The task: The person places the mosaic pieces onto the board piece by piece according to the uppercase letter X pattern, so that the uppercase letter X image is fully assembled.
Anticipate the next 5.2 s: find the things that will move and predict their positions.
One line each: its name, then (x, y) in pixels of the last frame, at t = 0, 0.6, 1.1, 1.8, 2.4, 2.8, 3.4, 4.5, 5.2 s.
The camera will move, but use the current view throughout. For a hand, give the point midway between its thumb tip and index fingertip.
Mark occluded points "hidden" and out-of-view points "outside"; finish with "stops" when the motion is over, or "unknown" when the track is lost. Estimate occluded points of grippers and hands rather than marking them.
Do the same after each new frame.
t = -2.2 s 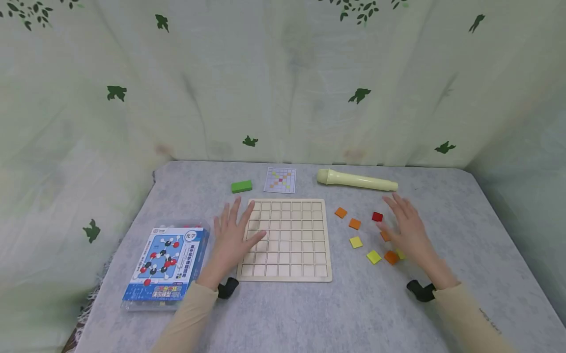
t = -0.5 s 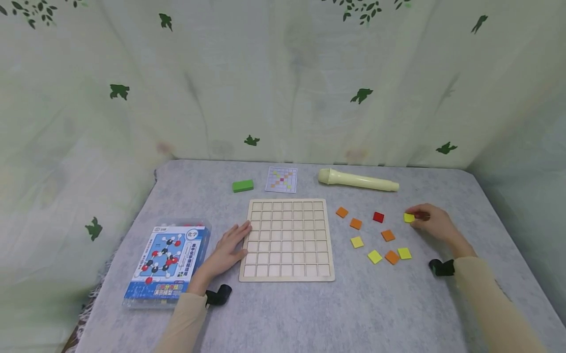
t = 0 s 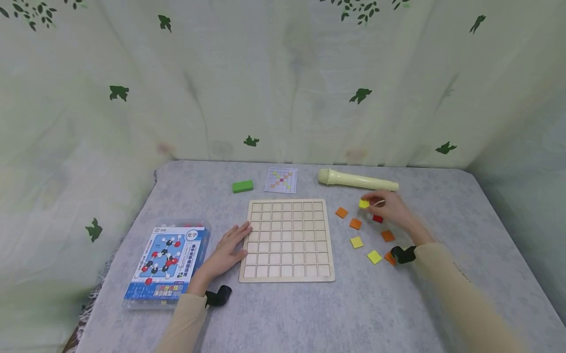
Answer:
yellow square tile: (364, 204) (287, 214) (268, 215) stops
orange square tile: (341, 213) (341, 213) (341, 213) (341, 213) (342, 211) (318, 213) (308, 215) stops
yellow square tile: (356, 242) (356, 242) (356, 242) (356, 242) (356, 242) (356, 242) hidden (357, 241) (301, 225)
right hand: (354, 204) (279, 215) (260, 215) (285, 207) (330, 213) (307, 213) (299, 214) (348, 243) (291, 225)

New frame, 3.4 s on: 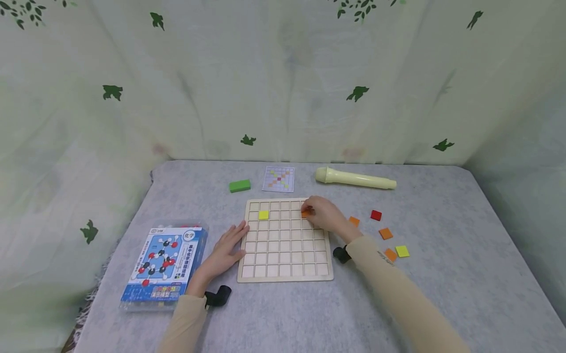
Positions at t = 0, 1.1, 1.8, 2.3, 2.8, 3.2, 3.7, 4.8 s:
yellow square tile: hidden (354, 240) (299, 224) (275, 224) stops
orange square tile: (355, 221) (355, 221) (355, 221) (355, 221) (355, 221) (354, 222) (315, 222) (296, 224)
right hand: (297, 213) (345, 242) (289, 225) (266, 224) (296, 218) (342, 223) (305, 222) (343, 212)

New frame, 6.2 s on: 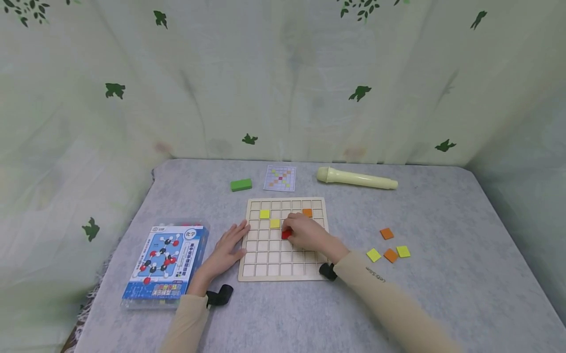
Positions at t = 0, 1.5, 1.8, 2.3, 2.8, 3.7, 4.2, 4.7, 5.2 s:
orange square tile: (386, 233) (378, 232) (339, 232) (279, 244) (274, 245) stops
yellow square tile: (373, 255) (373, 255) (373, 255) (373, 255) (373, 255) (373, 254) (358, 249) (307, 244) (298, 244)
right hand: (279, 234) (367, 232) (328, 234) (272, 245) (265, 246) (360, 253) (349, 251) (299, 246) (294, 243)

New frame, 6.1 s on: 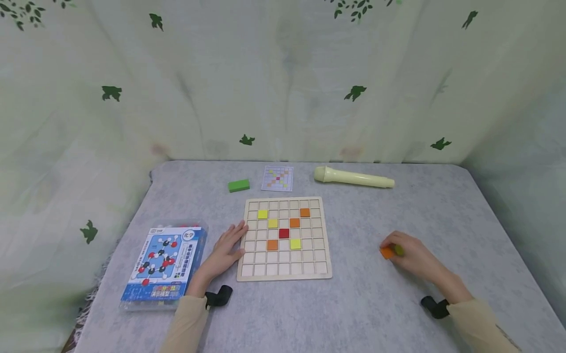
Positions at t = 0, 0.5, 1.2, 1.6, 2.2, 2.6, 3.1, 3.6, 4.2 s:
orange square tile: (387, 252) (333, 244) (262, 256) stops
yellow square tile: (399, 251) (399, 251) (399, 251) (399, 251) (399, 251) (400, 251) (338, 251) (308, 254) hidden
right hand: (376, 253) (323, 246) (253, 258) (261, 254) (378, 251) (386, 252) (327, 253) (297, 256) (274, 261)

